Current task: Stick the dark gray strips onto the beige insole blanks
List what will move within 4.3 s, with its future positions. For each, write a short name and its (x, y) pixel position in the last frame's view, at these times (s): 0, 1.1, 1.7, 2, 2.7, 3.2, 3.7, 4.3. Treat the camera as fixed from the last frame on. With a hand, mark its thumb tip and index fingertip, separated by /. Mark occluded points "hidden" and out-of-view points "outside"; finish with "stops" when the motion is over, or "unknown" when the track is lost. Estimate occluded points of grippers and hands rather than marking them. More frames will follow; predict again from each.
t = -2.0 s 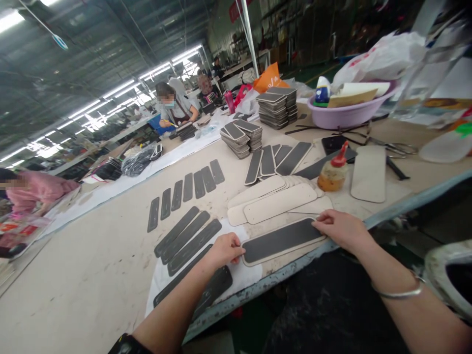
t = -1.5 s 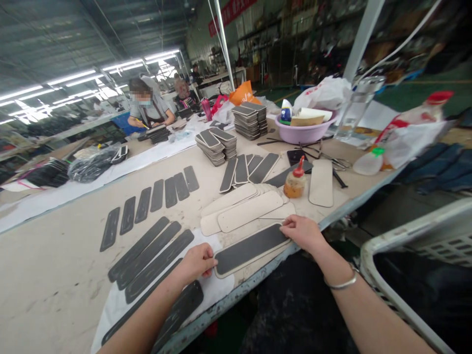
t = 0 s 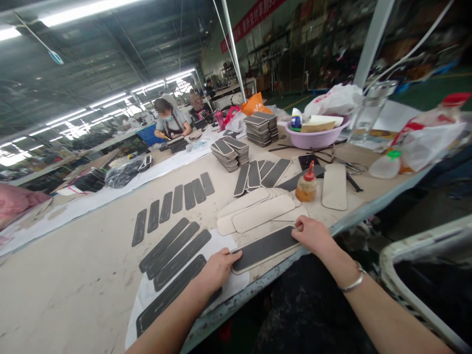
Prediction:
dark gray strip: (265, 249) (262, 250) (267, 248) (267, 250) (268, 247) (268, 246) (264, 256) (266, 268)
beige insole blank: (266, 251) (266, 251) (266, 251) (266, 251) (266, 251) (269, 248) (265, 258) (268, 270)
left hand: (232, 259)/(242, 254) (233, 260)/(243, 254) (247, 268)/(247, 243) (250, 275)/(250, 248) (254, 277)/(248, 247) (247, 265)/(243, 246) (248, 265)/(248, 271) (250, 272)/(255, 274)
right hand: (295, 229)/(298, 226) (289, 249)/(280, 226) (291, 251)/(282, 226) (277, 259)/(272, 229) (290, 252)/(283, 228) (300, 241)/(301, 222) (298, 232)/(291, 226) (297, 232)/(293, 237)

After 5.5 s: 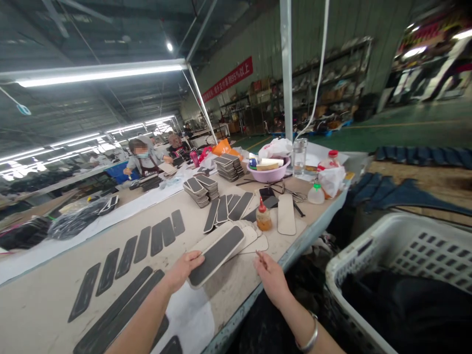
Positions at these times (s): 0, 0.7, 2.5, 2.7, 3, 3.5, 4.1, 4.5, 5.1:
dark gray strip: (217, 255) hidden (224, 209) stops
beige insole blank: (218, 256) hidden (224, 210) stops
dark gray strip: (116, 309) (116, 309) (116, 309) (116, 308) (118, 306) (100, 306) (125, 283) (187, 296) (207, 291)
beige insole blank: (286, 213) (286, 213) hidden hidden hidden (252, 260) (214, 299) (221, 300) (221, 300)
right hand: (259, 256)/(257, 251) (252, 268)/(245, 260) unknown

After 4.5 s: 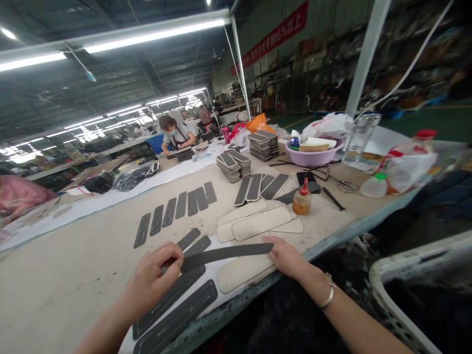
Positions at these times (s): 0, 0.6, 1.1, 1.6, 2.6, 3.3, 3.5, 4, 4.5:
dark gray strip: (225, 254) (238, 255) (248, 265) (253, 265) (252, 265) (254, 264) (251, 265) (250, 265) (254, 263)
left hand: (179, 262)/(178, 267) (205, 264)/(205, 271) (215, 269)/(215, 276) (217, 272)/(219, 279) (222, 271)/(218, 281) stops
right hand: (271, 251)/(261, 242) (282, 242)/(279, 243) (283, 247)/(284, 247) stops

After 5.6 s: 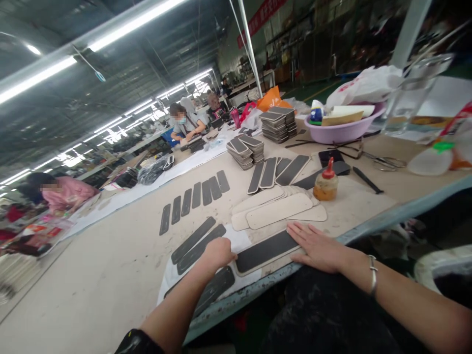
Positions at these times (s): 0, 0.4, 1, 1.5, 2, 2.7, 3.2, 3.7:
dark gray strip: (267, 251) (272, 247) (268, 246) (261, 245) (249, 198) (263, 170) stops
beige insole blank: (268, 253) (268, 253) (268, 253) (268, 250) (253, 199) (263, 171) stops
left hand: (234, 256)/(228, 258) (287, 273)/(271, 243) (267, 292)/(254, 257) (250, 271)/(247, 251) (250, 194)/(243, 202) (269, 220)/(265, 208) (266, 219)/(261, 213) (264, 228)/(264, 216)
right hand: (291, 257)/(285, 230) (292, 258)/(285, 231) (292, 258)/(285, 230) (299, 243)/(298, 222) (304, 234)/(301, 220) (303, 244)/(298, 225) (301, 243)/(298, 227) (304, 244)/(300, 233)

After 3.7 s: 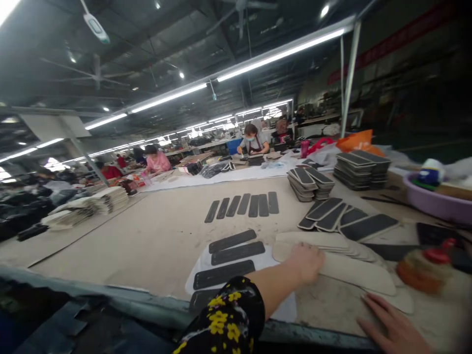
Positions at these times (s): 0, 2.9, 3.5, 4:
dark gray strip: (212, 211) (220, 211) (269, 263) (270, 274)
beige insole blank: (347, 270) (313, 303) (323, 303) (323, 303)
left hand: (314, 270)/(317, 258) (214, 210)/(214, 212) (251, 250)/(249, 246) (264, 260)/(259, 259)
right hand: (364, 322)/(359, 304) (342, 313)/(340, 290) (350, 284)/(335, 287) (323, 287)/(317, 292)

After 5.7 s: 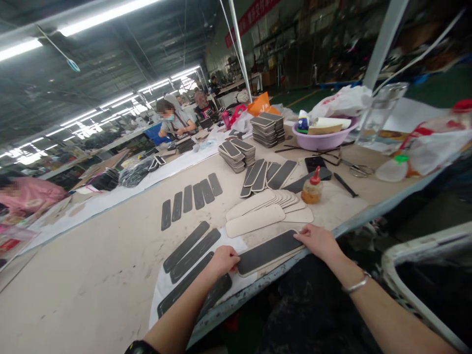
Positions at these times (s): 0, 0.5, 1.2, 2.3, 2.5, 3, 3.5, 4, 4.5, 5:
right hand: (295, 235)/(300, 236) (295, 234)/(300, 235) (295, 235)/(301, 236) (295, 235)/(300, 237) (295, 235)/(300, 237) (296, 234)/(300, 237) (297, 235)/(299, 237) (298, 235)/(299, 236) (300, 230)/(305, 238) (251, 292)/(245, 258)

